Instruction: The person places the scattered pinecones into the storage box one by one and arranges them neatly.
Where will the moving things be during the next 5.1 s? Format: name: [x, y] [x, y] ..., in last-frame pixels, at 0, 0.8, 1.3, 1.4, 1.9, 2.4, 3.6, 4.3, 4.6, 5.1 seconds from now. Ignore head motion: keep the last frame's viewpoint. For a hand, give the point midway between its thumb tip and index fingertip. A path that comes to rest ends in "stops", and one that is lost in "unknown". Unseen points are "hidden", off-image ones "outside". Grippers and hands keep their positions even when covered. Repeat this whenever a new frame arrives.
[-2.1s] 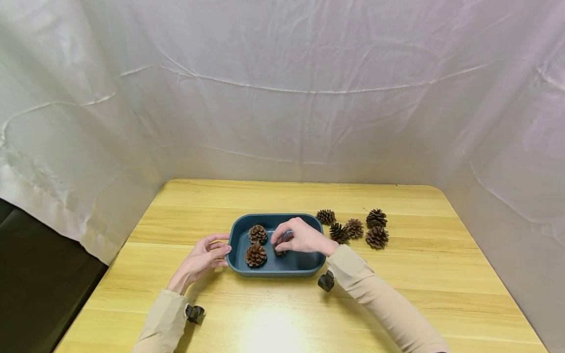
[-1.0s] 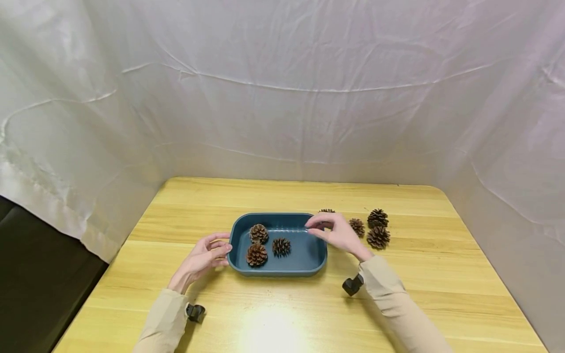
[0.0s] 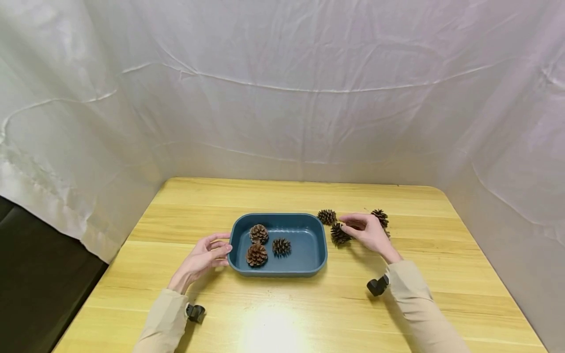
large brown pinecone: [340, 233] [340, 235] [343, 237] [343, 237] [344, 238] [344, 238] [341, 233] [339, 222] [333, 218] [319, 223]
right hand: [342, 224] [339, 229] [338, 231] [338, 231] [338, 233] [338, 234] [337, 229] [337, 217] [333, 213] [319, 218]

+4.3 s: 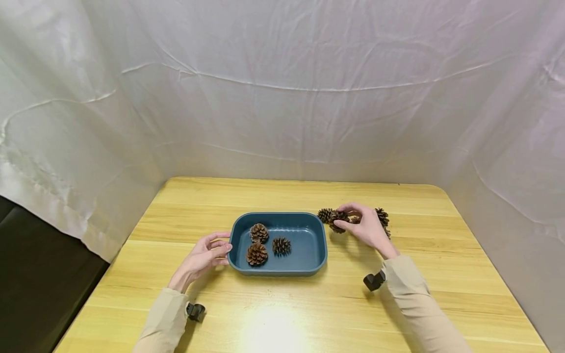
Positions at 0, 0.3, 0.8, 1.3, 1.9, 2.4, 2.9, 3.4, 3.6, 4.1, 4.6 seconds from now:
large brown pinecone: [339, 222] [333, 218] [319, 223] [306, 230] [291, 244] [286, 252] [284, 256] [282, 256] [281, 256] [279, 257] [277, 258]
right hand: [337, 216] [332, 212] [319, 217] [305, 226] [291, 239] [286, 249] [284, 254] [280, 253] stops

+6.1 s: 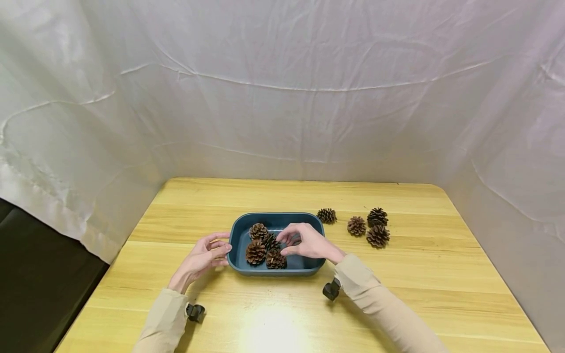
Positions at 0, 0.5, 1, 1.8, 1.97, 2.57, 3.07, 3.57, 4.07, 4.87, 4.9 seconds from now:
right hand: [280, 247] [291, 233] [306, 219] [333, 206] [335, 206] [335, 208] [332, 209] [329, 210] [329, 212] [328, 208] [328, 207]

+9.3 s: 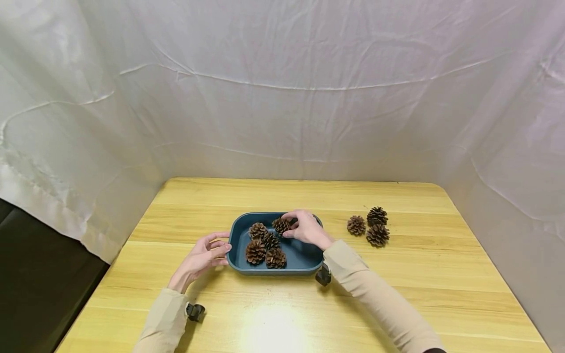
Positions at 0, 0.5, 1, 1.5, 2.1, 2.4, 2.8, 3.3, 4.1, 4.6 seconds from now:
right hand: [283, 226] [283, 227] [284, 228] [287, 226] [295, 220] [301, 218] [317, 217] [340, 218] [377, 223] [389, 227]

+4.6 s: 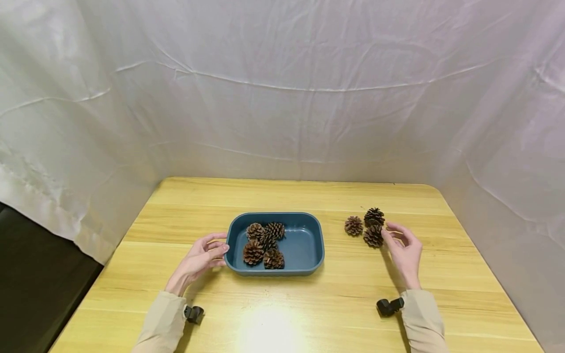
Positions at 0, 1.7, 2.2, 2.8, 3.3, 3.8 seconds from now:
right hand: [386, 228] [379, 229] [379, 229] [380, 228] [378, 225] [370, 224]

